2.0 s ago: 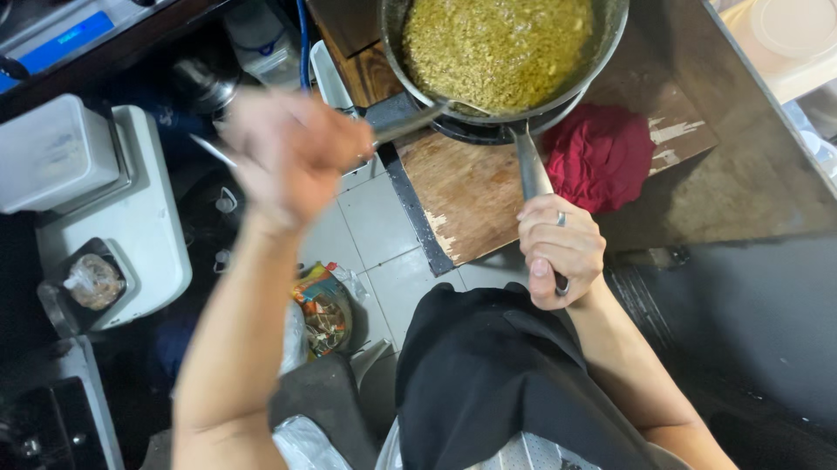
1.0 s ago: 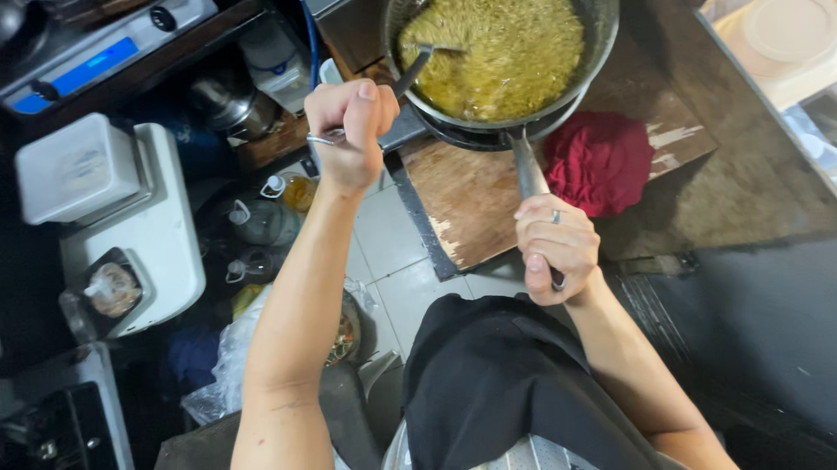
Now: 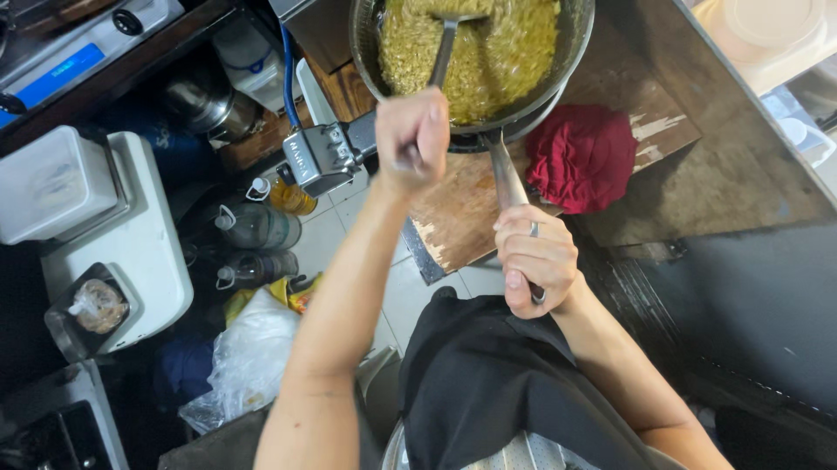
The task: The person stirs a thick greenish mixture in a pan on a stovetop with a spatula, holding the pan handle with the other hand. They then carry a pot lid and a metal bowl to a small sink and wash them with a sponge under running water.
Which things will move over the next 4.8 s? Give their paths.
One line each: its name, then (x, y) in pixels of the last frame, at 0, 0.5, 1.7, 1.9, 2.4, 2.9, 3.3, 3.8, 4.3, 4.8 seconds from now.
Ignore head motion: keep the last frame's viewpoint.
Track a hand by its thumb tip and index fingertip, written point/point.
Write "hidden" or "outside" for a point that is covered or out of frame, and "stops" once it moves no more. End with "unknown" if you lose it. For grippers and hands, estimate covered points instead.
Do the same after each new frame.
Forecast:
metal spatula: (438, 76) (367, 111) (439, 82) (403, 101) (323, 147) (452, 98) (344, 93) (372, 175) (446, 79) (397, 130)
left hand: (436, 104)/(427, 139) (323, 99)/(337, 150) (416, 89)/(410, 128) (377, 113)/(381, 142) (217, 129)/(240, 166) (448, 143)/(435, 165) (287, 73)/(295, 124) (319, 186)/(327, 223) (448, 112)/(443, 145) (387, 152)/(381, 181)

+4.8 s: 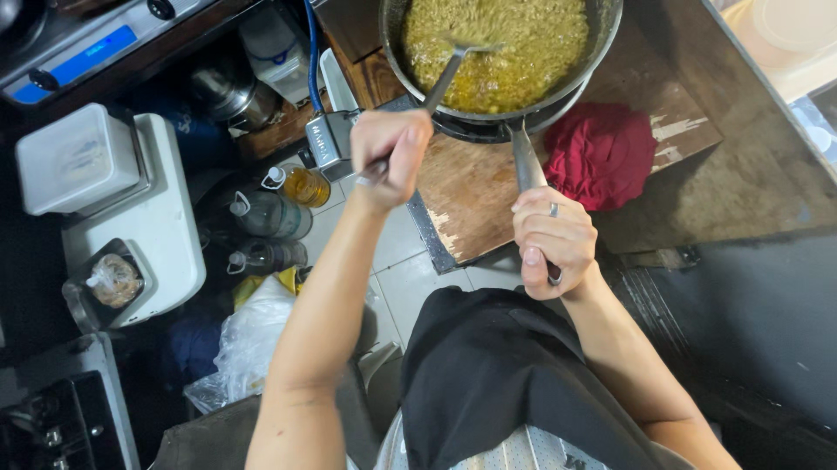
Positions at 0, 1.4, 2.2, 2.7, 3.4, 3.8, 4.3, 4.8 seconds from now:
metal spatula: (430, 104) (407, 61) (443, 118) (466, 26) (464, 147) (446, 82) (476, 46) (317, 66)
left hand: (419, 124)/(409, 155) (360, 49)/(370, 99) (425, 135)/(438, 175) (454, 30)/(458, 72) (418, 154)/(428, 211) (440, 96)/(447, 131) (444, 47)/(435, 91) (184, 15)/(204, 78)

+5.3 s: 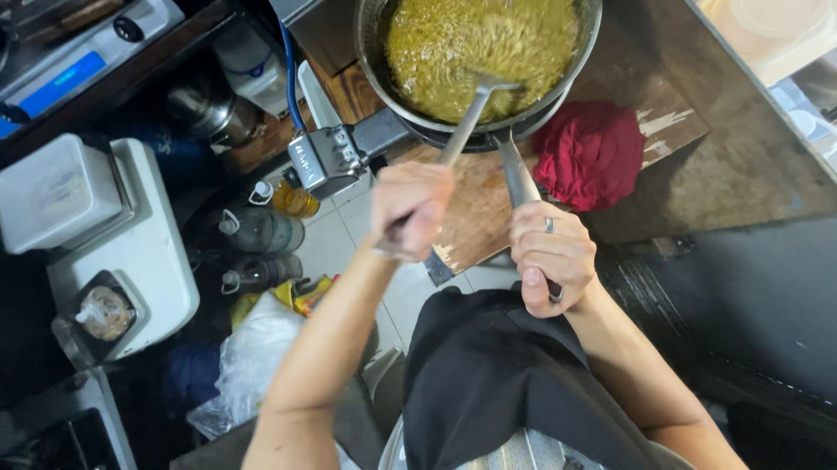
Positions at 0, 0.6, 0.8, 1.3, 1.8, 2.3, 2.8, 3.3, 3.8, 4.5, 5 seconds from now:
metal spatula: (452, 149) (369, 55) (358, 102) (415, 137) (439, 51) (376, 87) (386, 156) (446, 67) (343, 107) (419, 123) (419, 115)
left hand: (434, 205)/(422, 217) (315, 49)/(319, 94) (287, 91)/(303, 143) (384, 124)/(395, 179) (414, 53)/(411, 97) (310, 87)/(310, 127) (348, 161)/(350, 185) (443, 94)/(425, 123) (281, 95)/(297, 138) (412, 156)/(417, 181) outside/(406, 47)

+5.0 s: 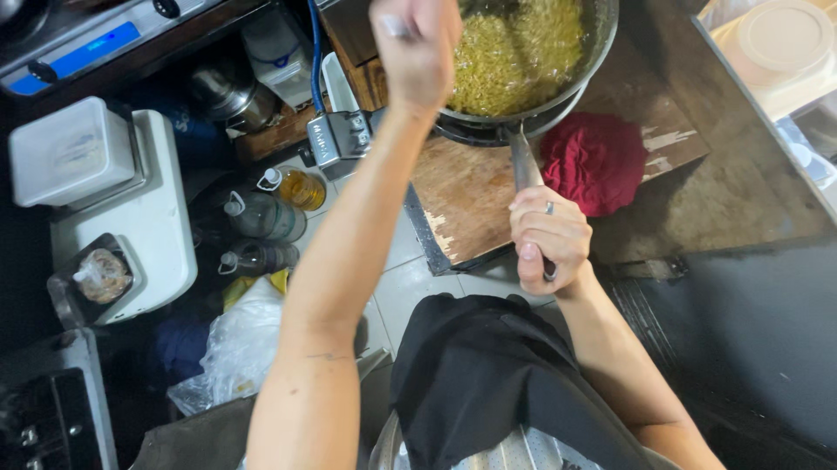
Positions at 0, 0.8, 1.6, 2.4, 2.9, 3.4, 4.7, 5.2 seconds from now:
metal spatula: (440, 97) (442, 82) (453, 69) (458, 64) (475, 31) (395, 90) (476, 74) (349, 85)
left hand: outside/(433, 36) (435, 88)/(436, 132) (438, 75)/(418, 111) (458, 74)/(450, 119) (449, 26)/(442, 69) (320, 65)/(321, 128) (468, 110)/(448, 127) (239, 31)/(257, 93)

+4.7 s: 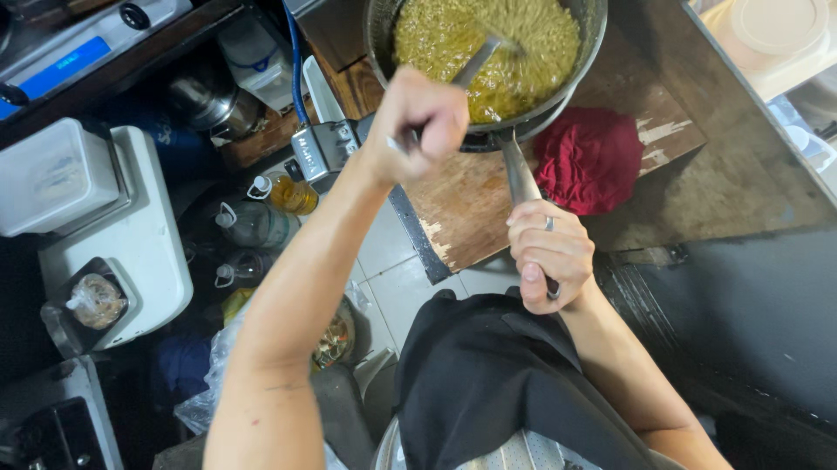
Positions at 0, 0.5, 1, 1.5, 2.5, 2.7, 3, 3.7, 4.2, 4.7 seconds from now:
metal spatula: (460, 81) (327, 104) (473, 100) (358, 44) (429, 80) (447, 53) (467, 64) (340, 133) (443, 73) (360, 76)
left hand: (454, 119)/(435, 138) (203, 60)/(231, 120) (460, 138)/(445, 158) (286, 5)/(295, 68) (416, 87)/(427, 120) (436, 69)/(441, 99) (442, 75)/(437, 114) (236, 118)/(255, 170) (433, 102)/(427, 130) (298, 75)/(302, 119)

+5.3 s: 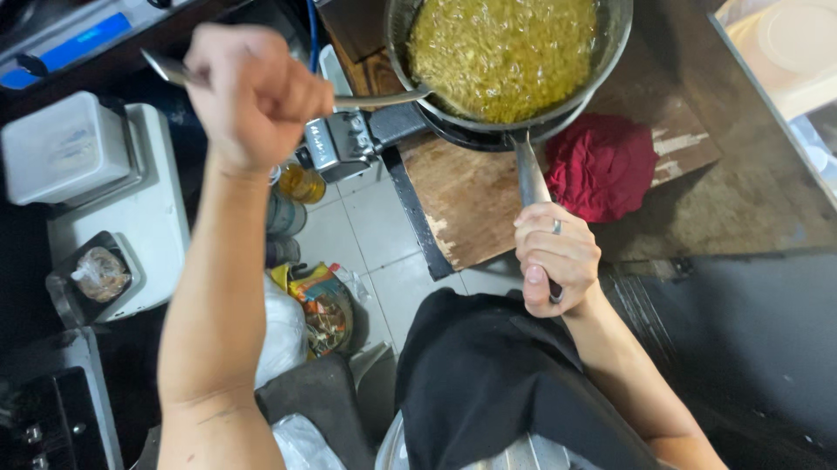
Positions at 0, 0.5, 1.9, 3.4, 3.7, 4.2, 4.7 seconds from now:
metal spatula: (343, 103) (471, 95) (451, 68) (452, 108) (472, 12) (449, 73) (362, 118)
left hand: (252, 50)/(257, 110) (436, 113)/(429, 148) (439, 72)/(442, 111) (449, 118)/(434, 160) (466, 17)/(460, 63) (438, 100)/(417, 120) (267, 82)/(286, 130)

